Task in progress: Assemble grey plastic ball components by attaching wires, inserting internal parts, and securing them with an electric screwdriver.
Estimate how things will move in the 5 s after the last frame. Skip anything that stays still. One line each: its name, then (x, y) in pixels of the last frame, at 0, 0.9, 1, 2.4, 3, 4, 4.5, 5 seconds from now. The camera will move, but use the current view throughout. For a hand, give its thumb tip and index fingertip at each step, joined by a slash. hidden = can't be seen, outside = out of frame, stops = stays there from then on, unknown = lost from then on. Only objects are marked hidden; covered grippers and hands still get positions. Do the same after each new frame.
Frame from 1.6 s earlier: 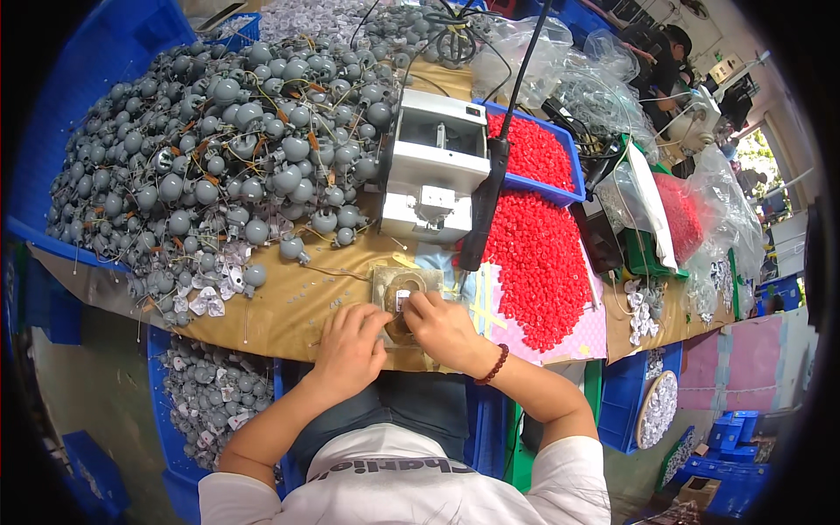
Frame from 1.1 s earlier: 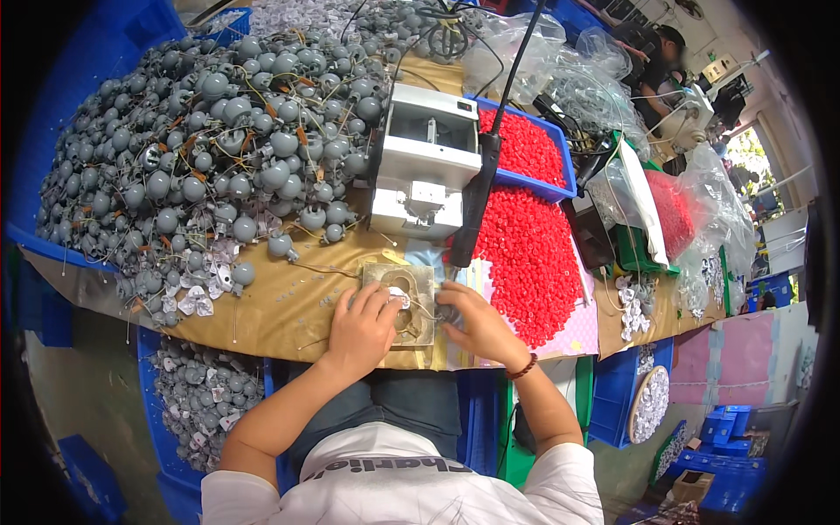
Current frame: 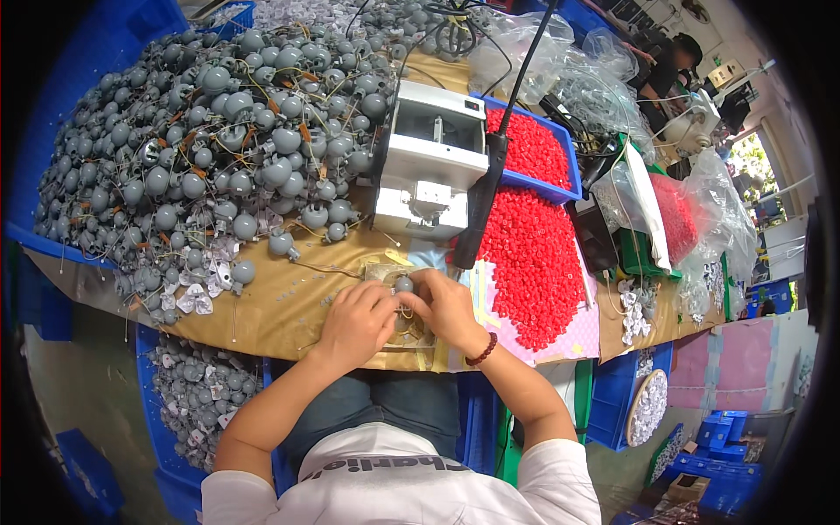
black electric screwdriver: (480, 201) (531, 157) (528, 152) (468, 268) (500, 221) (483, 203) stops
left hand: (387, 319)/(395, 298) (395, 306)/(399, 286) (396, 306)/(399, 286) (395, 308)/(393, 288) (395, 307)/(392, 281) (395, 314)/(397, 287) (230, 330)/(230, 311) (234, 305)/(232, 285)
right hand: (399, 300)/(413, 278) (472, 160)/(517, 122) (465, 153)/(506, 120) (395, 285)/(416, 285) (447, 236)/(463, 222) (418, 252)/(418, 256) (480, 270)/(477, 267) (494, 258)/(496, 253)

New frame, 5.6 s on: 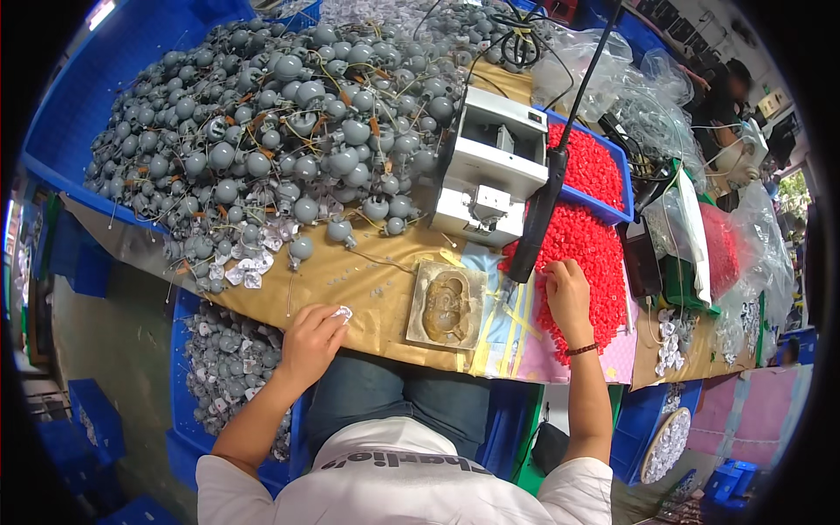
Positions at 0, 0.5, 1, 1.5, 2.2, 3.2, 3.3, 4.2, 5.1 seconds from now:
black electric screwdriver: (538, 215) (538, 215) (538, 215) (538, 215) (538, 215) (538, 215) (538, 215) (538, 215) (546, 135)
grey ball component with wire: (340, 231) (340, 231) (344, 228) (427, 315) (426, 314) (488, 290) (481, 284) (460, 284) (453, 297)
small white plastic plate: (343, 314) (450, 298) (444, 297) (455, 301) (448, 295) (450, 299) (449, 297) hidden hidden
small red plastic insert: hidden (491, 286) (476, 293) (454, 302) hidden hidden hidden hidden hidden
left hand: (345, 329)/(347, 315) (442, 308)/(449, 280) (350, 241)/(338, 215) (432, 317)/(443, 288) (433, 326)/(430, 296) (417, 317)/(443, 301) (417, 317)/(443, 301) (442, 306)/(446, 287) (444, 307)/(446, 288)
right hand: (553, 276)/(551, 271) (488, 298)/(488, 286) (446, 312)/(451, 303) (437, 307)/(443, 272) (456, 315)/(448, 304) (483, 302)/(480, 284) (476, 299)/(475, 281) (460, 291)/(467, 257) (504, 131)/(526, 122)

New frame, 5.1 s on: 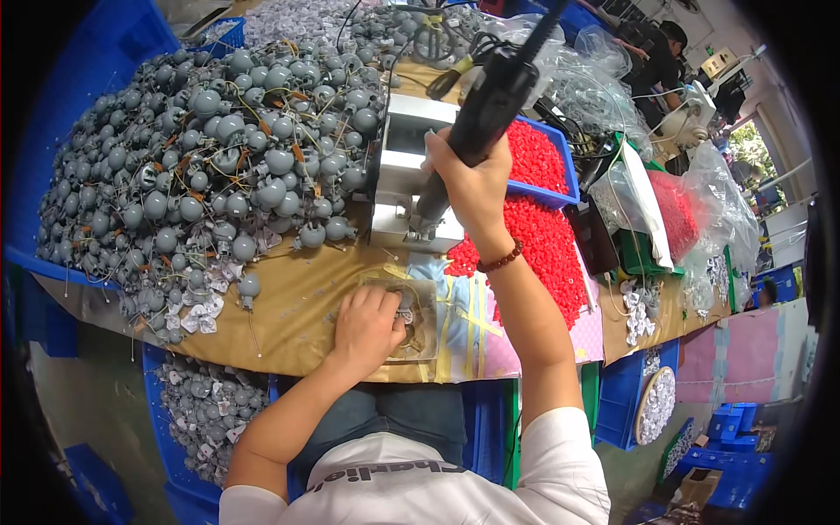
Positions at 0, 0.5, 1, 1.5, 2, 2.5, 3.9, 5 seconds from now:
black electric screwdriver: (475, 135) (468, 223) (468, 272) (464, 295) (480, 222) (478, 211) stops
small white plastic plate: hidden hidden hidden hidden hidden hidden (263, 332) (397, 314)
left hand: (398, 322)/(396, 304) (396, 323)/(396, 300) (393, 320)/(395, 301) (391, 320)/(392, 301) (396, 325)/(396, 302) (398, 323)/(396, 303) (264, 351)/(265, 335) (302, 126)/(305, 108)
right hand: (429, 138)/(452, 126) (409, 253)/(427, 203) (397, 295)/(412, 283) (400, 310)/(405, 286) (463, 253)/(488, 227) (401, 274)/(399, 266) (493, 268)/(496, 266) (410, 328)/(403, 319)

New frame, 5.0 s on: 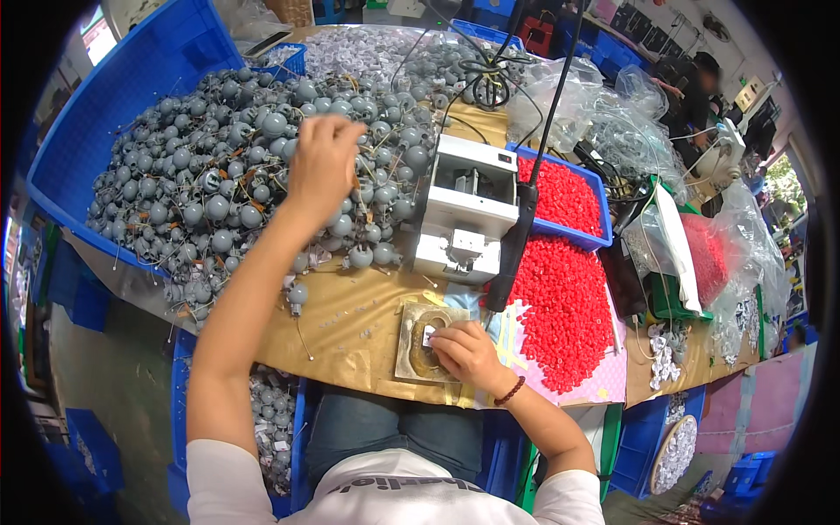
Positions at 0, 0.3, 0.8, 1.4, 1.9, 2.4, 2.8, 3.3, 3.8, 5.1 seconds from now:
grey ball component with wire: hidden (352, 107) (339, 312) (372, 350) (390, 352) (398, 364) (396, 354) (473, 331) (474, 341) (434, 325)
left hand: (357, 157)/(360, 141) (344, 111)/(342, 107) (354, 257)/(355, 265) (369, 345)/(373, 348) (394, 384)/(390, 353) (407, 367)/(408, 358) (410, 365)/(411, 357) (417, 361)/(426, 338) stops
right hand: (440, 352)/(435, 342) (435, 356)/(433, 341) (436, 358)/(431, 344) (434, 350)/(435, 333) (405, 384)/(392, 362) (445, 358)/(433, 339) (444, 357)/(430, 338) (474, 350)/(466, 327) (475, 339)/(475, 331) (439, 333)/(434, 303)

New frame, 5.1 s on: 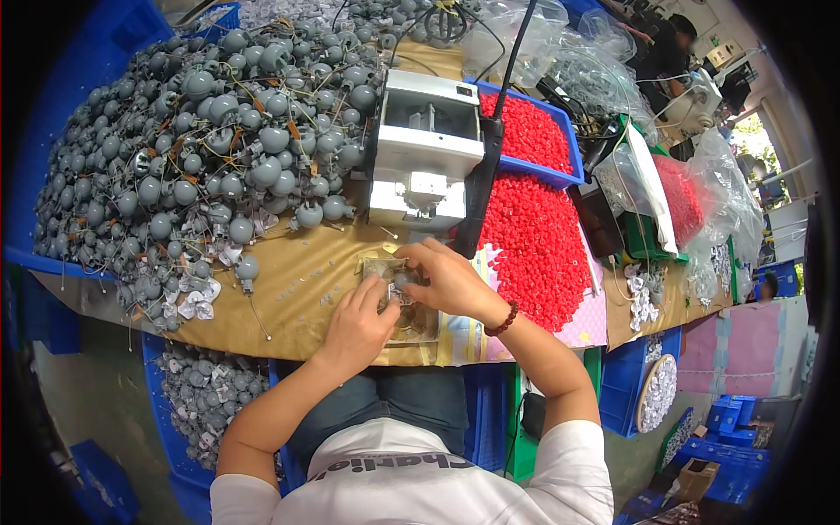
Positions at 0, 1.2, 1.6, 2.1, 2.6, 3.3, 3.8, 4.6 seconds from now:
black electric screwdriver: (479, 186) (482, 107) (467, 200) (469, 222) (471, 243) (494, 226) (478, 183) (478, 183)
left hand: (385, 319)/(394, 300) (400, 304)/(400, 280) (397, 304)/(398, 278) (397, 303)/(399, 276) (395, 303)/(396, 284) (396, 300)/(395, 274) (397, 307)/(394, 285) (268, 395)/(275, 383)
right hand: (408, 289)/(399, 256) (422, 114)/(453, 93) (407, 228)/(429, 170) (407, 254)/(438, 188) (395, 276)/(411, 259) (427, 247)/(438, 230) (419, 276)/(420, 260) (445, 278)/(438, 272)

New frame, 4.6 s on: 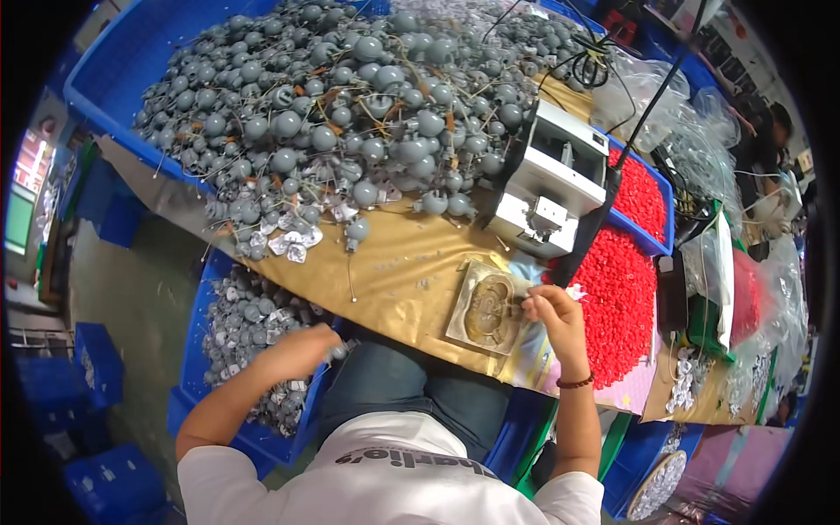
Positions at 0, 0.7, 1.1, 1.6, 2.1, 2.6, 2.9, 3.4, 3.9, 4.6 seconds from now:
grey ball component with wire: hidden hidden hidden hidden hidden hidden outside (505, 207) (436, 329) (452, 335)
small white plastic plate: hidden (301, 252) (366, 279) (492, 304) (491, 303) (489, 300) (487, 298) (512, 306) (491, 299) (489, 299)
small red plastic insert: hidden hidden hidden (574, 286) hidden hidden hidden (510, 307) hidden hidden
left hand: (324, 352)/(335, 344) (301, 265)/(300, 242) (366, 292)/(367, 278) (491, 301)/(501, 288) (421, 60)/(450, 49) outside outside (504, 242)/(516, 179) (438, 343)/(440, 313) (447, 349)/(459, 321)
right hand: (534, 301)/(529, 294) (582, 289)/(584, 284) (581, 286)/(587, 287) (573, 292)/(576, 285) (522, 304)/(527, 300) (491, 308)/(499, 305) (487, 314)/(494, 303) (522, 278)/(541, 230) (499, 321)/(493, 305) (494, 334)/(488, 310)

